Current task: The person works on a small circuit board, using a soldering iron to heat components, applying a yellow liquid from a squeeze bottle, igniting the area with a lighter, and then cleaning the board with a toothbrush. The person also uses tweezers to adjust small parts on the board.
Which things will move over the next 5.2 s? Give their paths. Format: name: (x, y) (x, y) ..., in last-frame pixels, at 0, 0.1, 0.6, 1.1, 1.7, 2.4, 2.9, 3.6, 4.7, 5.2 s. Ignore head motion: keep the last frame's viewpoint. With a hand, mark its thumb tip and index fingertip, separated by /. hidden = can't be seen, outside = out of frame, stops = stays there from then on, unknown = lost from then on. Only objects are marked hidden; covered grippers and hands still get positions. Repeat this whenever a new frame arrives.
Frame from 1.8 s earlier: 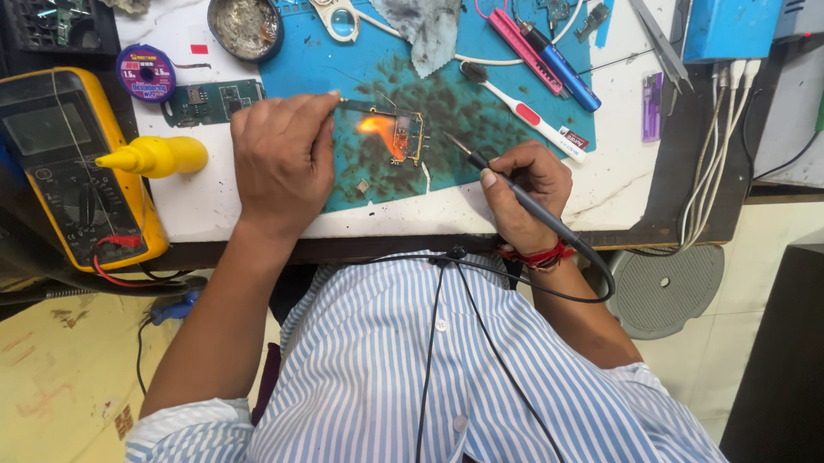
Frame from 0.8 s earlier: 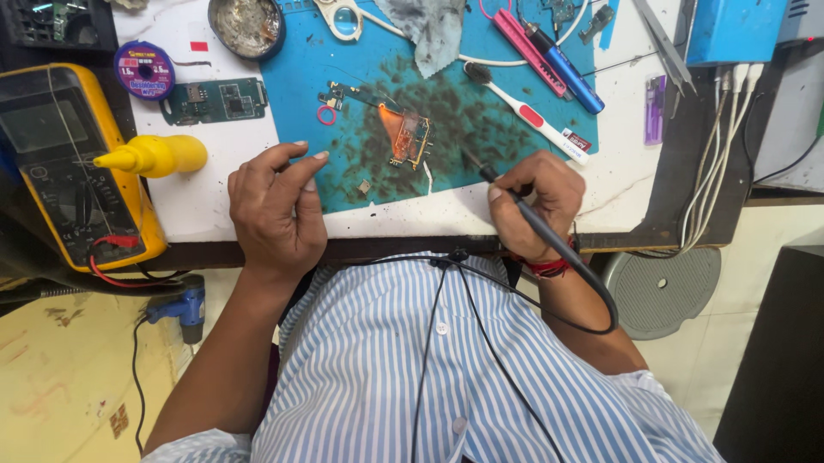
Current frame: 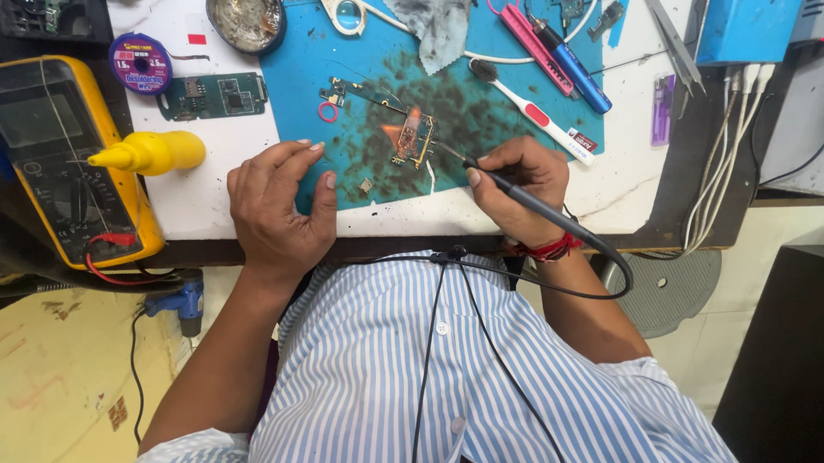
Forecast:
gray and black soldering iron: (518, 194) (516, 195) (515, 197) (521, 195) (490, 214) (480, 224) stops
left hand: (330, 175)/(317, 150) (331, 174)/(319, 152) (336, 179)/(325, 160) (434, 211)/(433, 175) (413, 207)/(410, 180) (415, 206)/(409, 167) (414, 204)/(408, 165) (417, 204)/(410, 168) stops
right hand: (475, 173)/(486, 167) (473, 176)/(485, 172) (467, 178)/(479, 171) (479, 167)/(490, 159) (462, 189)/(473, 185) (445, 199)/(460, 190) stops

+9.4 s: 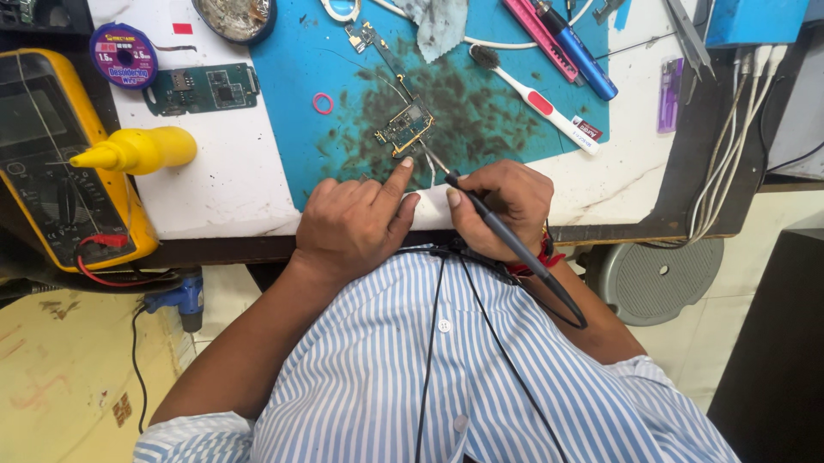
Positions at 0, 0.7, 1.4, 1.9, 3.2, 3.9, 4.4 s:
gray and black soldering iron: (488, 216) (417, 198) (362, 196) (360, 201) (370, 201) (436, 178) (512, 172)
purple lighter: (669, 95) (669, 95) (622, 63) hidden (637, 53) (634, 94) (634, 94)
left hand: (414, 197)/(407, 161) (406, 187)/(424, 189) (353, 183)/(370, 185) (355, 191)/(372, 192) (372, 195)/(382, 194) (438, 176)/(457, 169) (392, 167)/(362, 113)
right hand: (453, 190)/(467, 182) (435, 199)/(430, 171) (592, 70)/(600, 70) (409, 103)/(450, 127) (643, 71)/(648, 55) (425, 207)/(441, 170) (493, 160)/(504, 131)

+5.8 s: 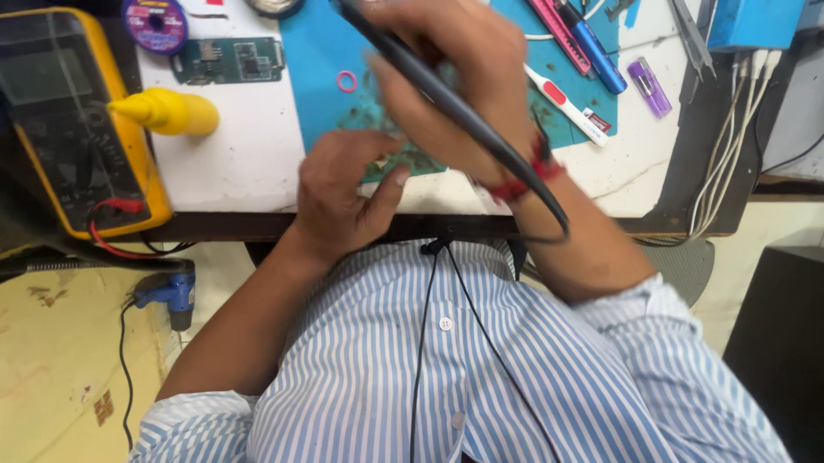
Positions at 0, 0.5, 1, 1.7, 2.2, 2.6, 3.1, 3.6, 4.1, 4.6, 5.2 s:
yellow squeeze bottle: (173, 112) (173, 112) (173, 112) (537, 115) (529, 111) (529, 121) (511, 131) (499, 127) (527, 119) (503, 129) (516, 146)
left hand: (407, 172)/(394, 140) (304, 256)/(272, 204) (123, 288)/(90, 243) (335, 232)/(297, 209) (382, 171)/(356, 129) (383, 169)/(358, 129) (382, 171)/(359, 130) (383, 170)/(360, 130) stops

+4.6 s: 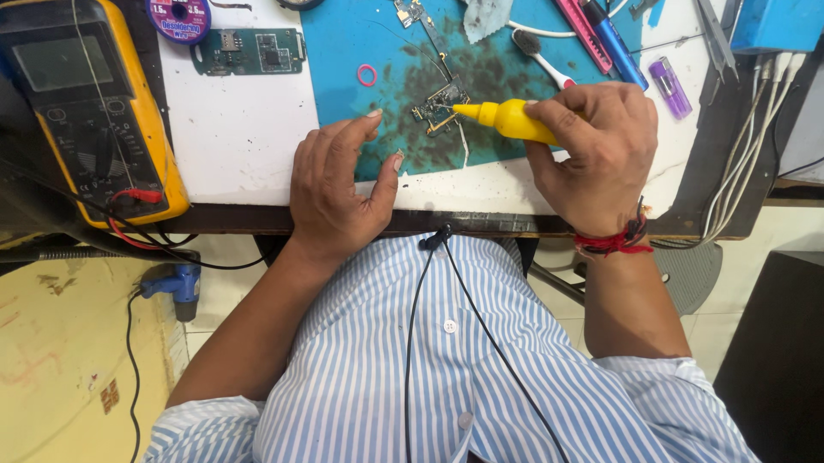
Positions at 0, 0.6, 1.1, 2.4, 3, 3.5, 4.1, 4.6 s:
yellow squeeze bottle: (516, 118) (529, 135) (551, 127) (266, 132) (250, 131) stops
purple lighter: (669, 87) (669, 87) (669, 87) (526, 114) (640, 94) (666, 108) stops
small pink rubber band: (366, 75) (366, 75) (366, 75) (366, 75) (366, 75) (366, 75) (401, 138) (427, 184)
left hand: (394, 159)/(375, 116) (394, 160)/(376, 117) (409, 172)/(391, 129) (299, 133)/(235, 88) (297, 135)/(211, 84) (344, 206)/(320, 187) (387, 94)/(400, 42) (413, 201)/(431, 159)
right hand: (537, 137)/(534, 113) (549, 150)/(548, 129) (540, 149)/(564, 118) (533, 87)/(519, 132) (660, 98)/(631, 100) (687, 116)/(699, 105) (652, 150)/(664, 140) (552, 175)/(562, 166)

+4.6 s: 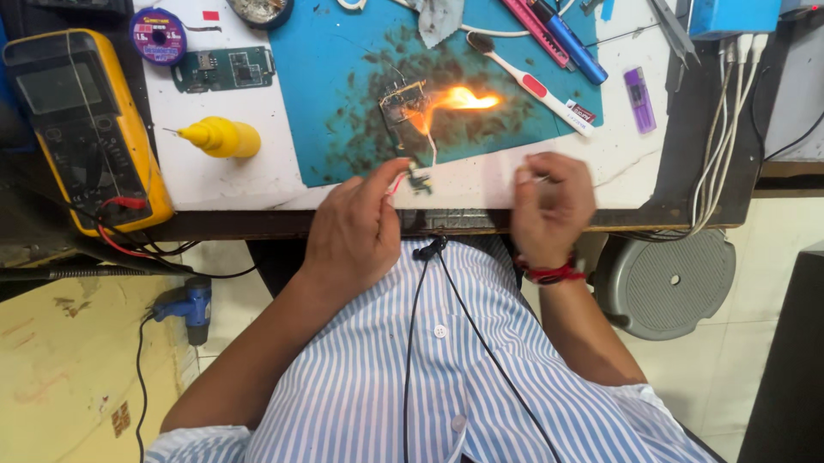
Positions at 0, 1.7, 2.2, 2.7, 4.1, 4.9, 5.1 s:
small L-shaped circuit board: (404, 103) (358, 70) stops
gray and black soldering iron: hidden hidden hidden (594, 144) (500, 200) stops
right hand: (523, 170)/(532, 160) (492, 169)/(501, 165) (468, 222)/(489, 213) (589, 158)/(581, 107) (470, 182)/(481, 176) (464, 182)/(476, 175) (463, 183)/(476, 174)

